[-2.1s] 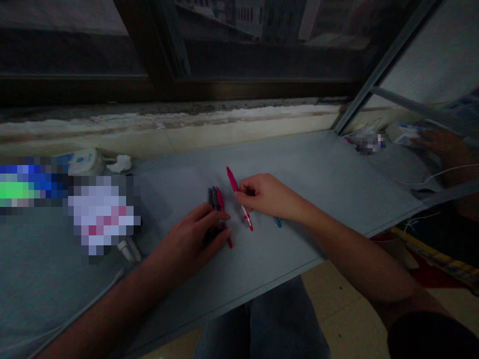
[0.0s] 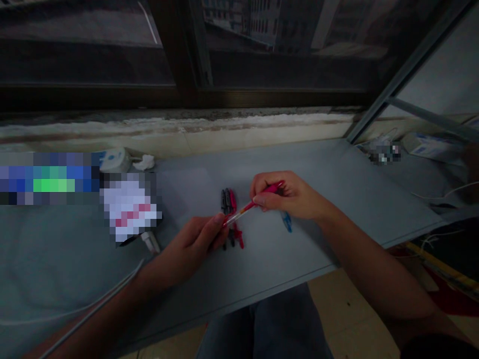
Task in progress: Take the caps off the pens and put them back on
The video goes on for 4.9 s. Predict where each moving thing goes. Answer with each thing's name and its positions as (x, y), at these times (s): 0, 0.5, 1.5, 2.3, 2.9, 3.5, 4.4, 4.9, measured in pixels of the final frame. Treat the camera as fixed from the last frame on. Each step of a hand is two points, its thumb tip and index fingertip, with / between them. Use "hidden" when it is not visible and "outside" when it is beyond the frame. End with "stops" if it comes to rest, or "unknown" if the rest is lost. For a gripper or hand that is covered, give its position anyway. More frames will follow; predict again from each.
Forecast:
red pen with clear barrel: (246, 208) (244, 205) (242, 199) (242, 196) (238, 197) (243, 200) (257, 213) (257, 220)
left hand: (226, 213)/(215, 249) (225, 210)/(215, 245) (226, 212)/(230, 221) (226, 213)/(230, 207) (223, 211)/(227, 206) (226, 211)/(229, 208) (244, 249)/(258, 244) (249, 259)/(259, 248)
right hand: (250, 202)/(264, 207) (255, 192)/(259, 195) (255, 182)/(262, 167) (259, 167)/(261, 165) (258, 179)/(264, 182) (256, 183)/(264, 190) (246, 185)/(266, 195) (244, 191)/(260, 196)

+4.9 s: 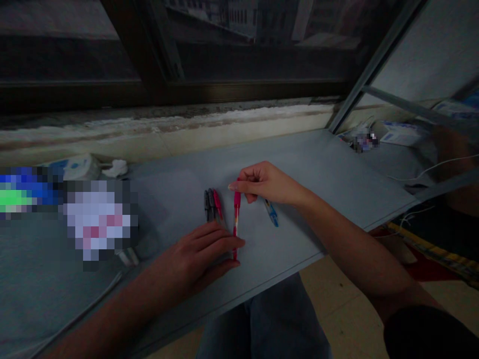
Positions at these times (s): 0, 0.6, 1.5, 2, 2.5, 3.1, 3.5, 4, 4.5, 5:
red pen with clear barrel: (236, 221) (236, 218) (262, 206) (251, 210) (256, 213) stops
red pen with clear barrel: (221, 214) (221, 214) (221, 214) (221, 214) (228, 213) (232, 213) (226, 200) (226, 210) (222, 203) (217, 200)
left hand: (234, 261)/(244, 248) (234, 256)/(245, 248) (232, 245)/(233, 225) (232, 245)/(233, 227) (232, 247)/(235, 226) (228, 244)/(231, 223) (208, 220)/(216, 206) (211, 226)/(221, 214) (205, 216)/(212, 215) (203, 212)/(209, 210)
right hand: (223, 191)/(242, 195) (224, 190)/(243, 195) (251, 195)/(254, 179) (243, 197)/(243, 186) (224, 186)/(245, 200) (225, 171)/(250, 195) (224, 169)/(255, 197) (223, 185)/(257, 201) (228, 199)/(236, 199) (234, 189)/(234, 181)

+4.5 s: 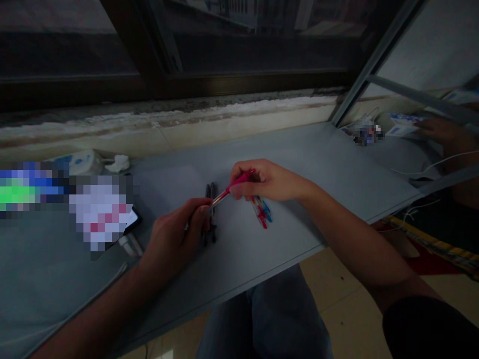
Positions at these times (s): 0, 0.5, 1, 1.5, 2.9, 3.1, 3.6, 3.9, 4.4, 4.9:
left hand: (205, 209)/(213, 208) (204, 205)/(209, 204) (203, 203)/(208, 202) (204, 205)/(208, 204) (200, 207)/(203, 203) (203, 209)/(203, 206) (197, 206)/(195, 202) (199, 209)/(197, 205) (209, 217)/(207, 212) (210, 214)/(212, 200)
right hand: (227, 192)/(236, 192) (233, 183)/(233, 175) (231, 175)/(234, 169) (238, 165)/(239, 162) (234, 181)/(236, 173) (230, 175)/(250, 186) (233, 185)/(236, 173) (229, 176)/(250, 191) (230, 178)/(261, 196) (234, 183)/(237, 181)

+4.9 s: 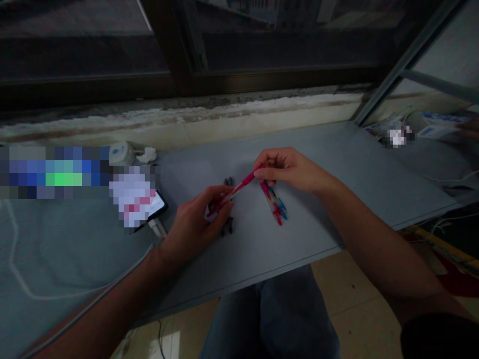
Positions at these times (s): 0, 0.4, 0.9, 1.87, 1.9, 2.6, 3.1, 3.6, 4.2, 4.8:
red pen with clear barrel: (235, 191) (236, 194) (249, 197) (252, 200) (252, 200) (252, 200) (251, 200) (252, 199) (258, 199) (253, 199)
left hand: (228, 206)/(231, 192) (233, 205)/(234, 195) (243, 218)/(248, 206) (253, 235)/(262, 233) (253, 234)/(262, 233) (253, 234)/(261, 231) (251, 234)/(259, 231) (251, 234)/(260, 234) (255, 239)/(264, 223) (255, 235)/(261, 230)
right hand: (254, 177)/(256, 175) (254, 177)/(257, 177) (247, 167)/(273, 184) (238, 187)/(255, 192) (238, 187)/(255, 192) (238, 186)/(255, 191) (238, 186)/(254, 192) (239, 186)/(256, 192) (245, 180)/(260, 188) (238, 183)/(255, 193)

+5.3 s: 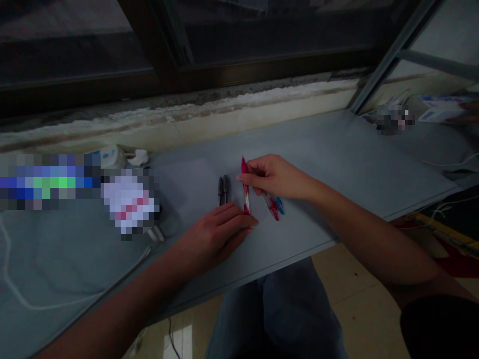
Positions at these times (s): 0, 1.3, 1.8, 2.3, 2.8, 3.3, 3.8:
red pen with clear barrel: (247, 194) (247, 192) (248, 195) (247, 191) (247, 192) (258, 193) (260, 195)
left hand: (248, 232)/(255, 229) (249, 234)/(259, 232) (248, 235)/(257, 230) (248, 231)/(255, 229) (248, 232)/(257, 227) (223, 204)/(226, 197) (235, 213)/(220, 210)
right hand: (230, 180)/(250, 189) (231, 184)/(248, 192) (233, 181)/(247, 189) (233, 179)/(247, 189) (234, 178)/(248, 188) (244, 180)/(261, 185) (247, 181)/(260, 187)

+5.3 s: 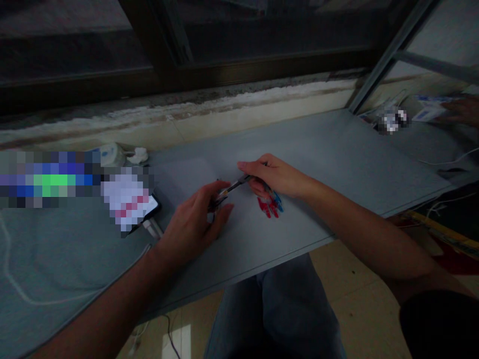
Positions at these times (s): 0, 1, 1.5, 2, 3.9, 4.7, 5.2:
black pen with gray grip: (228, 190) (227, 187) (226, 185) (228, 183) (230, 193) (233, 181) (228, 188)
left hand: (225, 204)/(228, 187) (220, 197)/(226, 192) (222, 199)/(224, 191) (220, 195)/(225, 196) (226, 212)/(230, 212) (227, 205)/(229, 208) (224, 203)/(228, 203)
right hand: (231, 161)/(261, 190) (238, 170)/(249, 174) (242, 169)/(245, 165) (249, 170)/(250, 159) (241, 164)/(245, 152) (247, 148)/(251, 143) (240, 169)/(241, 163)

